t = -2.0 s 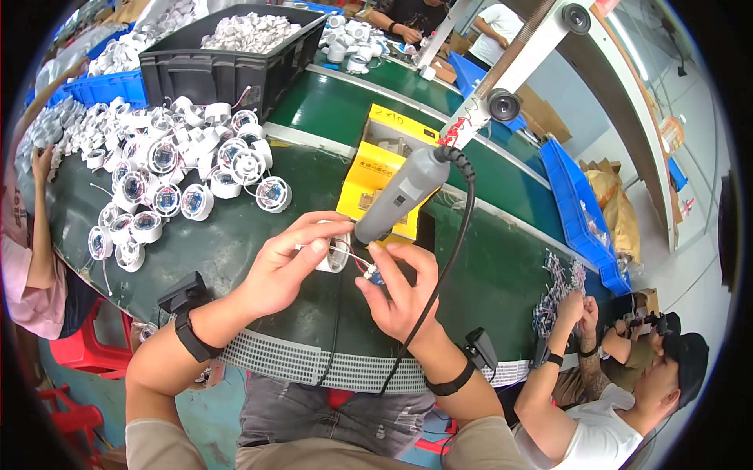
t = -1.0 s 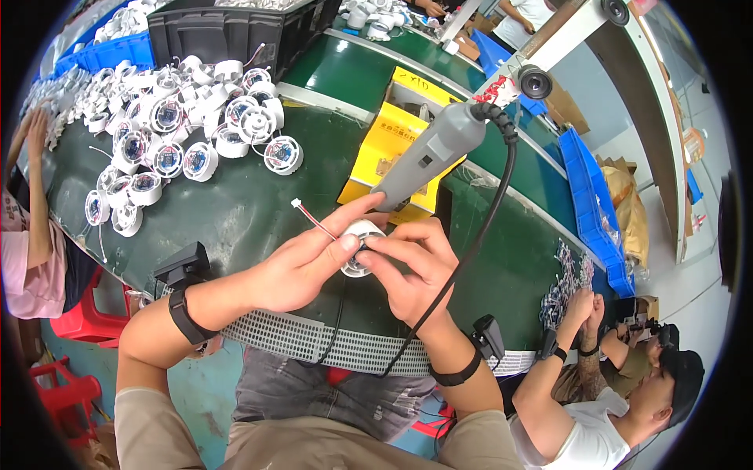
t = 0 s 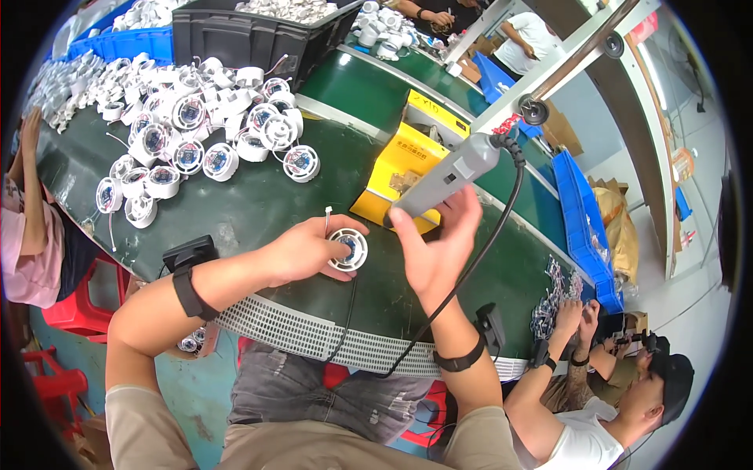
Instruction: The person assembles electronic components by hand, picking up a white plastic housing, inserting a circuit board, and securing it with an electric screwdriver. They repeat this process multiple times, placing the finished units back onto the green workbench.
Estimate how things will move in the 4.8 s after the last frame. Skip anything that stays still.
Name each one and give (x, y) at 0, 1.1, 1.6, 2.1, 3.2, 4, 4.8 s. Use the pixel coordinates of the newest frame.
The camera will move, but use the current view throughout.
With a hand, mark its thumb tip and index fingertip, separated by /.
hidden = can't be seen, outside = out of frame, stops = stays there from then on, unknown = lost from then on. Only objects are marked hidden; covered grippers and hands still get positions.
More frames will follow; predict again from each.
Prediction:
gray electric screwdriver: (447, 177) (509, 152) (463, 210) (449, 207) (452, 203) (406, 161) (406, 161)
white round plastic housing: (346, 249) (345, 253) (344, 250) (347, 249) (348, 247) hidden (261, 184)
white round plastic housing: hidden hidden hidden hidden hidden (526, 261) (436, 261)
left hand: (351, 252)/(367, 236) (345, 250)/(356, 239) (344, 244)/(351, 236) (346, 241)/(354, 236) (347, 241)/(356, 236) (268, 191)/(302, 142) (365, 291)/(383, 261)
right hand: (405, 211)/(458, 181) (479, 152)/(484, 134) (447, 223)/(445, 174) (431, 221)/(427, 175) (433, 213)/(426, 172) (484, 214)/(504, 204) (433, 275)/(448, 267)

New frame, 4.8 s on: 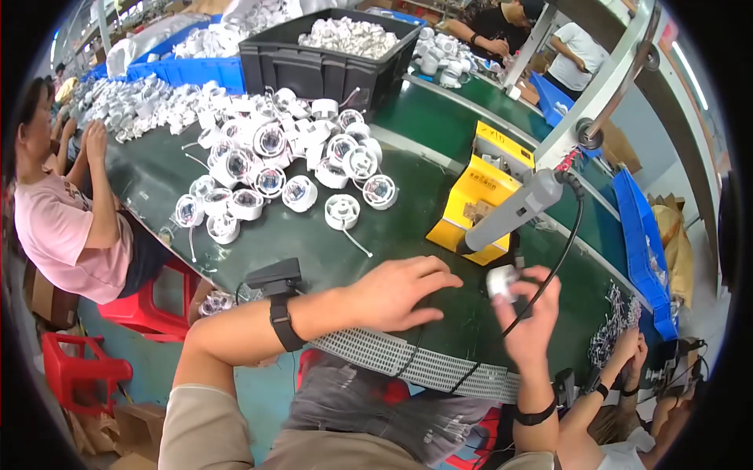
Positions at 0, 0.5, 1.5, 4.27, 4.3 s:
gray electric screwdriver: (513, 211) (513, 211) (513, 211) (540, 240) (540, 239)
white round plastic housing: (502, 283) (454, 274) (459, 283) (421, 278) (421, 278)
left hand: (435, 311)/(454, 283) (429, 307)/(454, 244) (424, 298)/(453, 254) (423, 278)/(434, 269) (423, 278)/(434, 269)
right hand: (497, 297)/(512, 290) (434, 318)/(461, 268) (440, 300)/(451, 285) (489, 247)/(504, 207) (488, 246)/(503, 207)

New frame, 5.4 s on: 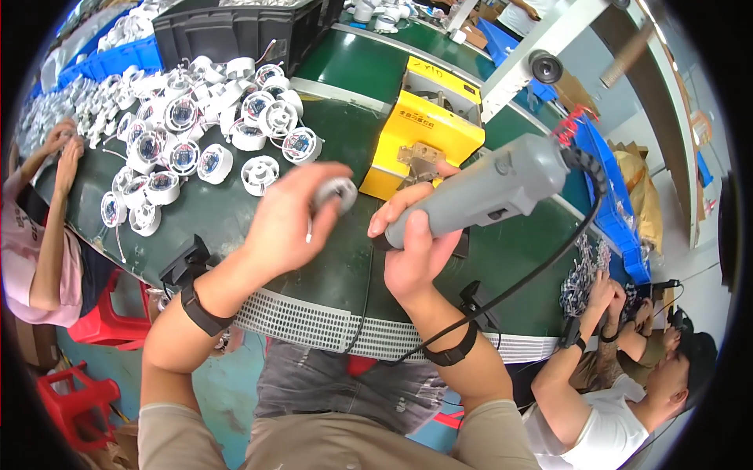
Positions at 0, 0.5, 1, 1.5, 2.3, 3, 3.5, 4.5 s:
gray electric screwdriver: (480, 192) (394, 163) (358, 149) (358, 131) (404, 127) (354, 182) (344, 188) (390, 189)
white round plastic housing: (335, 195) hidden hidden hidden (216, 160) stops
left hand: (333, 211)/(345, 175) (290, 188)/(289, 146) (281, 167)/(287, 143) (291, 169)/(296, 162) (325, 192)/(329, 185) (326, 191)/(326, 185) (322, 213)/(325, 191) (329, 192)/(332, 188)
right hand: (417, 215)/(439, 161) (344, 204)/(376, 169) (334, 198)/(382, 147) (331, 196)/(381, 148) (354, 190)/(378, 151) (331, 266)/(317, 206) (332, 285)/(312, 215) (353, 294)/(315, 223)

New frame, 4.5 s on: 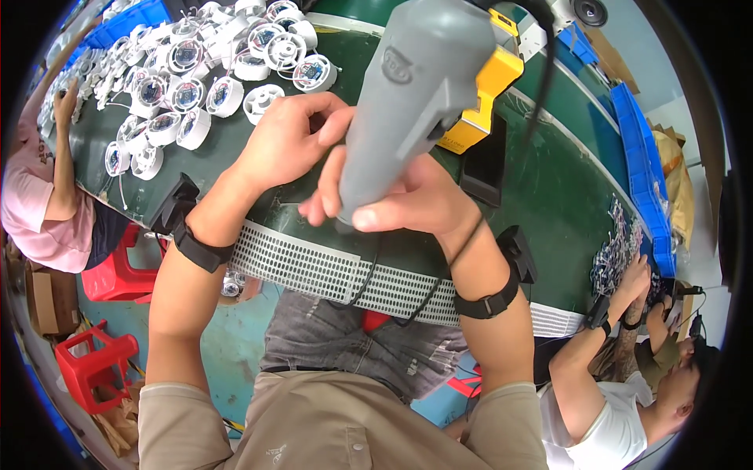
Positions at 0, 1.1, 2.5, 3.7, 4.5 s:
gray electric screwdriver: (409, 106) (450, 98) (459, 116) (463, 98) (432, 66)
white round plastic housing: (313, 73) (323, 57) (337, 201) (93, 139) hidden
left hand: (345, 122)/(349, 118) (319, 71)/(318, 31) (314, 194)/(323, 187) (92, 150)/(80, 129) (89, 171)/(78, 153)
right hand: (359, 232)/(319, 148) (388, 181)/(356, 117) (381, 179)/(420, 96) (398, 132)/(428, 88) (492, 173)/(527, 135)

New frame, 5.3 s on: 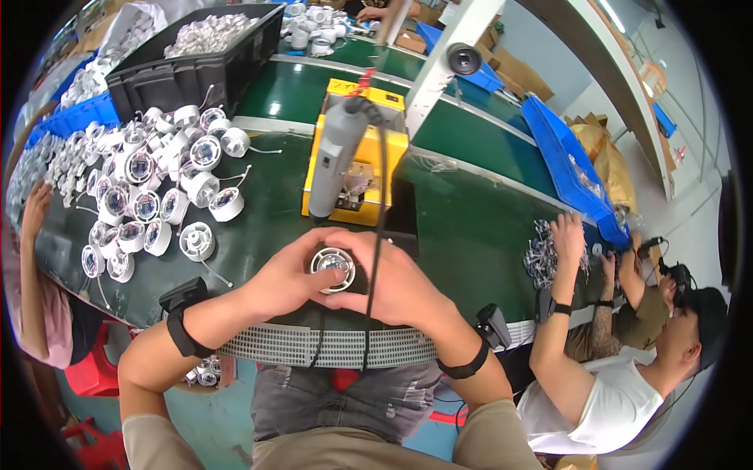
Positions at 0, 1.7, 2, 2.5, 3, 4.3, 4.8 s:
gray electric screwdriver: (335, 159) (447, 109) (453, 170) (430, 188) (417, 188) (388, 167) (353, 170)
white round plastic housing: (332, 269) (338, 277) (340, 278) (340, 277) (337, 274) (215, 186) (208, 180)
left hand: (345, 273)/(348, 241) (339, 275)/(346, 261) (341, 279)/(347, 262) (342, 275)/(346, 258) (341, 274)/(347, 259) (208, 186)/(189, 150) (210, 197)/(208, 160)
right hand: (337, 293)/(338, 236) (384, 108)/(400, 107) (383, 160)/(399, 141) (356, 193)/(372, 165) (337, 207)/(353, 175) (334, 202)/(355, 178) (321, 205)/(343, 175)

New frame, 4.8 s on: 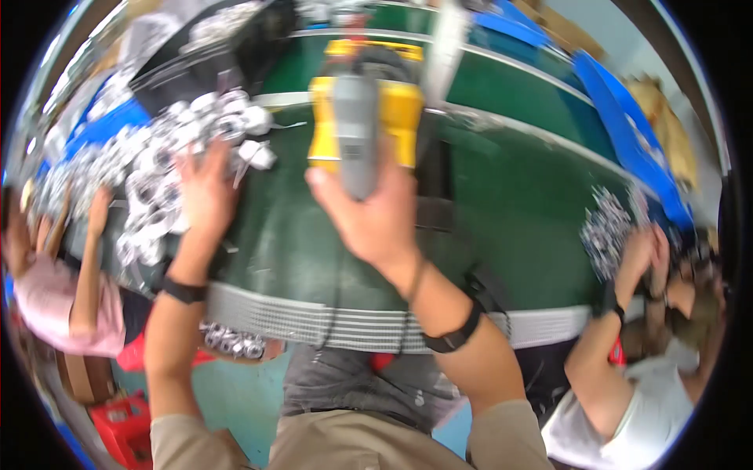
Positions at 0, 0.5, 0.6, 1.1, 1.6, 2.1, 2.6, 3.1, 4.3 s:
gray electric screwdriver: (356, 132) (348, 137) (367, 142) (382, 142) (371, 147) (359, 149) (341, 152) (330, 156) (332, 119)
white round plastic housing: (214, 164) (206, 158) (205, 157) (176, 153) hidden hidden hidden hidden hidden
white round plastic housing: (258, 155) (258, 155) (258, 155) (258, 155) (258, 155) (261, 159) (217, 177) (217, 177) hidden
left hand: (234, 178)/(226, 144) (205, 173)/(192, 142) (206, 168)/(184, 139) (165, 163)/(188, 149) (252, 177)/(243, 144) (269, 185)/(271, 164) (256, 130)/(249, 115) (248, 149)/(245, 121) (317, 242)/(317, 231)
right hand: (319, 174)/(341, 138) (310, 178)/(334, 142) (317, 181)/(338, 144) (325, 182)/(344, 152) (320, 186)/(340, 154) (313, 186)/(336, 153) (306, 188)/(330, 155) (302, 191)/(326, 161) (519, 191)/(533, 178)

